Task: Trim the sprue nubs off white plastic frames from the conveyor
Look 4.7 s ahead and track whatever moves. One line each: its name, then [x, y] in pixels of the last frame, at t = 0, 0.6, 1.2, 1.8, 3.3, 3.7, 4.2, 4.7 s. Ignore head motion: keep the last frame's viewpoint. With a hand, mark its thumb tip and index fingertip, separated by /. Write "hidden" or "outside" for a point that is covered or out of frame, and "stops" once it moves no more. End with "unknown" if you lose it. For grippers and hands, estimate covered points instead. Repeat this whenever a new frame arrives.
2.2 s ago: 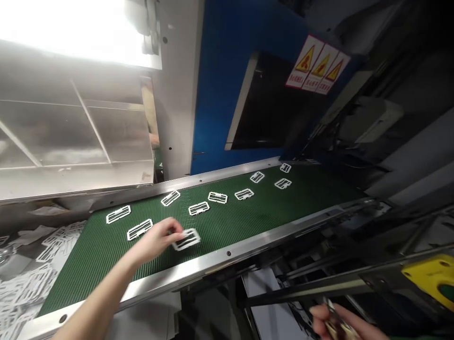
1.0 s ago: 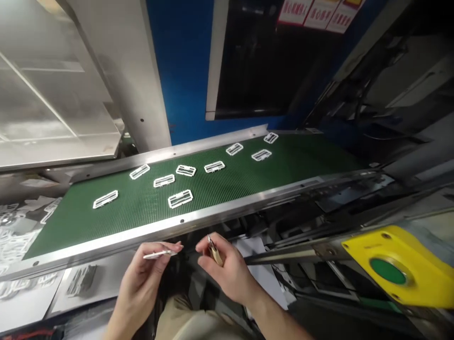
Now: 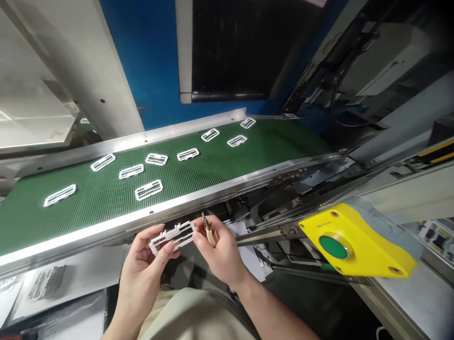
white plastic frame: [173, 238] [158, 249] [142, 262] [134, 277] [127, 273] [123, 273] [110, 292] [105, 299]
cutting pliers with beige handles: [208, 230] [201, 241] [187, 253] [182, 272] [171, 265] [166, 265] [158, 274] [154, 282]
left hand: [173, 243]/[162, 227] [171, 253]/[161, 234] [145, 267]/[162, 245] [153, 276]/[155, 249] [146, 270]/[146, 248] [135, 270]/[149, 249] [99, 290]/[143, 279] [102, 296]/[141, 285]
right hand: [193, 234]/[195, 227] [174, 255]/[181, 245] [165, 252]/[164, 249] [158, 273]/[163, 271] [168, 263]/[164, 249] [156, 271]/[158, 249] [145, 289]/[149, 260] [143, 295]/[148, 273]

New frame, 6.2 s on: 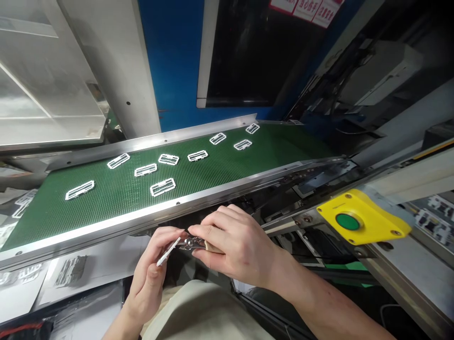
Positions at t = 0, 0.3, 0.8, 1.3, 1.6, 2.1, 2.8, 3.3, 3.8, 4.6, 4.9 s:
white plastic frame: [168, 251] [171, 253] [174, 254] [174, 256] [173, 256] [168, 248] [169, 252] [168, 250] [171, 250] [169, 263] [171, 258]
cutting pliers with beige handles: [199, 244] [200, 242] [202, 245] [198, 250] [197, 249] [190, 250] [188, 254] [187, 251] [205, 234] [203, 240] [202, 243]
left hand: [151, 263]/[179, 237] [151, 263]/[183, 242] [153, 256]/[188, 254] [155, 260]/[186, 256] [152, 261]/[185, 251] [162, 263]/[170, 228] [165, 267]/[172, 231] [164, 261]/[172, 231] [152, 262]/[180, 236] [142, 267]/[185, 257] [144, 263]/[185, 254]
right hand: [191, 251]/[190, 233] [193, 245]/[192, 230] [195, 251]/[193, 234] [195, 255]/[203, 246] [193, 254]/[198, 243] [186, 252]/[183, 232] [186, 256]/[184, 238] [187, 249]/[188, 236] [196, 235]/[192, 222] [193, 245]/[189, 229] [193, 246]/[188, 230]

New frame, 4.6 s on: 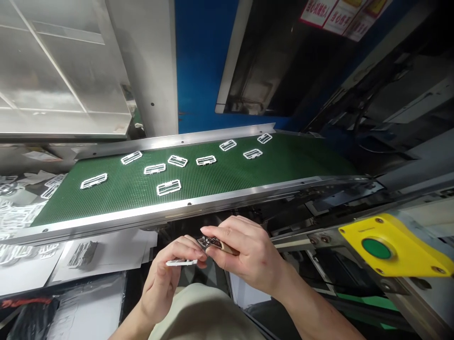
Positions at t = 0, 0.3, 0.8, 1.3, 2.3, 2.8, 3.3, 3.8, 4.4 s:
cutting pliers with beige handles: [217, 245] [215, 247] [203, 254] [202, 252] [206, 250] [204, 264] [201, 268] [200, 264] [210, 252]
left hand: [156, 262]/[197, 259] [158, 258]/[197, 255] [166, 258]/[198, 255] [169, 257]/[198, 251] [158, 269]/[192, 247] [161, 283]/[180, 241] [173, 282]/[177, 240] [177, 274]/[177, 237] [161, 276]/[184, 240]
right hand: [207, 248]/[203, 231] [206, 249]/[202, 232] [204, 247]/[200, 234] [204, 242]/[199, 231] [202, 252]/[198, 234] [197, 267]/[194, 246] [197, 266]/[193, 246] [200, 260]/[195, 243] [202, 256]/[198, 239]

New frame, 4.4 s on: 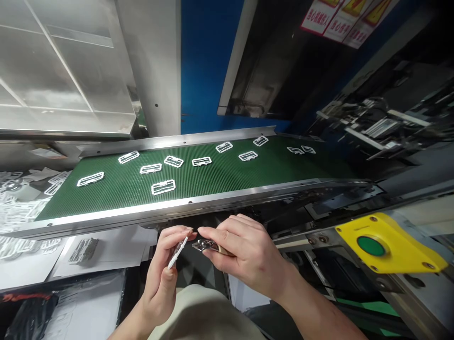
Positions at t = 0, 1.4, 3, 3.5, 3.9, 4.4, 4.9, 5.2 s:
white plastic frame: [177, 252] [115, 289] [84, 214] hidden hidden hidden hidden hidden
white plastic frame: [91, 178] [91, 178] [91, 178] [90, 178] [135, 192] [171, 226] [172, 227] [177, 227]
cutting pliers with beige handles: [211, 246] [212, 227] [191, 224] [192, 221] [193, 219] [193, 215] [197, 225] [200, 226]
left hand: [163, 268]/[185, 235] [104, 289]/[105, 286] [93, 208]/[95, 200] [99, 176]/[93, 171] [123, 197]/[139, 181] [156, 230]/[178, 218] [170, 234]/[177, 214] [177, 233]/[179, 212]
right hand: [203, 249]/[200, 233] [212, 214]/[205, 219] [189, 212]/[180, 224] unknown

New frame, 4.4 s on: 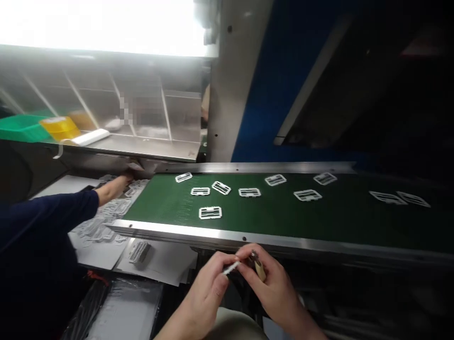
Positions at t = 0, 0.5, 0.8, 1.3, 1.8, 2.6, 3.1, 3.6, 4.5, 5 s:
white plastic frame: [231, 268] [236, 270] [241, 271] [240, 268] [236, 268] [235, 269] [230, 269] [232, 280] [231, 280] [230, 284]
cutting pliers with beige handles: [258, 264] [269, 284] [271, 286] [279, 280] [282, 284] [263, 277] [255, 273] [266, 278] [256, 282] [259, 284]
left hand: [222, 272]/[239, 262] [228, 277]/[234, 255] [234, 277]/[238, 253] [237, 277]/[239, 251] [237, 275]/[239, 250] [235, 275]/[236, 250] [232, 273]/[234, 252] [223, 280]/[240, 280] [223, 282]/[239, 282] [222, 283]/[238, 288]
right hand: [234, 258]/[234, 261] [247, 280]/[247, 272] [250, 278]/[249, 270] [254, 276]/[254, 271] [261, 281]/[256, 272] [256, 277]/[253, 254] [250, 276]/[247, 262] [257, 288]/[254, 262] [252, 287]/[262, 281] [249, 293]/[247, 267]

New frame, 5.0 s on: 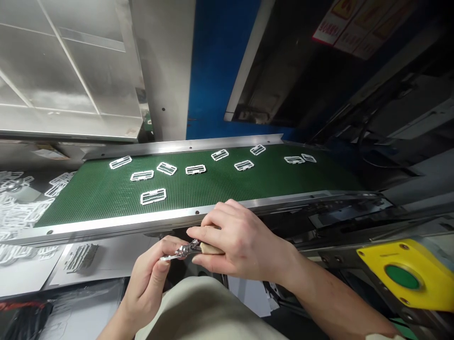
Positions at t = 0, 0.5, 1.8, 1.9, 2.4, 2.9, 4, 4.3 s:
white plastic frame: [173, 257] [175, 258] [166, 259] [165, 258] [161, 247] [174, 253] [170, 259] [171, 257]
cutting pliers with beige handles: [201, 247] [200, 250] [203, 243] [205, 244] [233, 240] [207, 245] [196, 252] [196, 251]
left hand: [164, 259]/[185, 257] [167, 260]/[187, 258] [150, 262]/[180, 255] [148, 259]/[179, 253] [143, 248]/[172, 246] [170, 255]/[188, 250] [163, 261]/[182, 257] [163, 260]/[181, 256]
right hand: [191, 259]/[191, 236] [193, 259]/[204, 248] [195, 255]/[191, 229] [201, 266]/[193, 234] [232, 227]/[215, 239] [200, 257]/[201, 231] [191, 262]/[209, 251] [189, 258]/[208, 247]

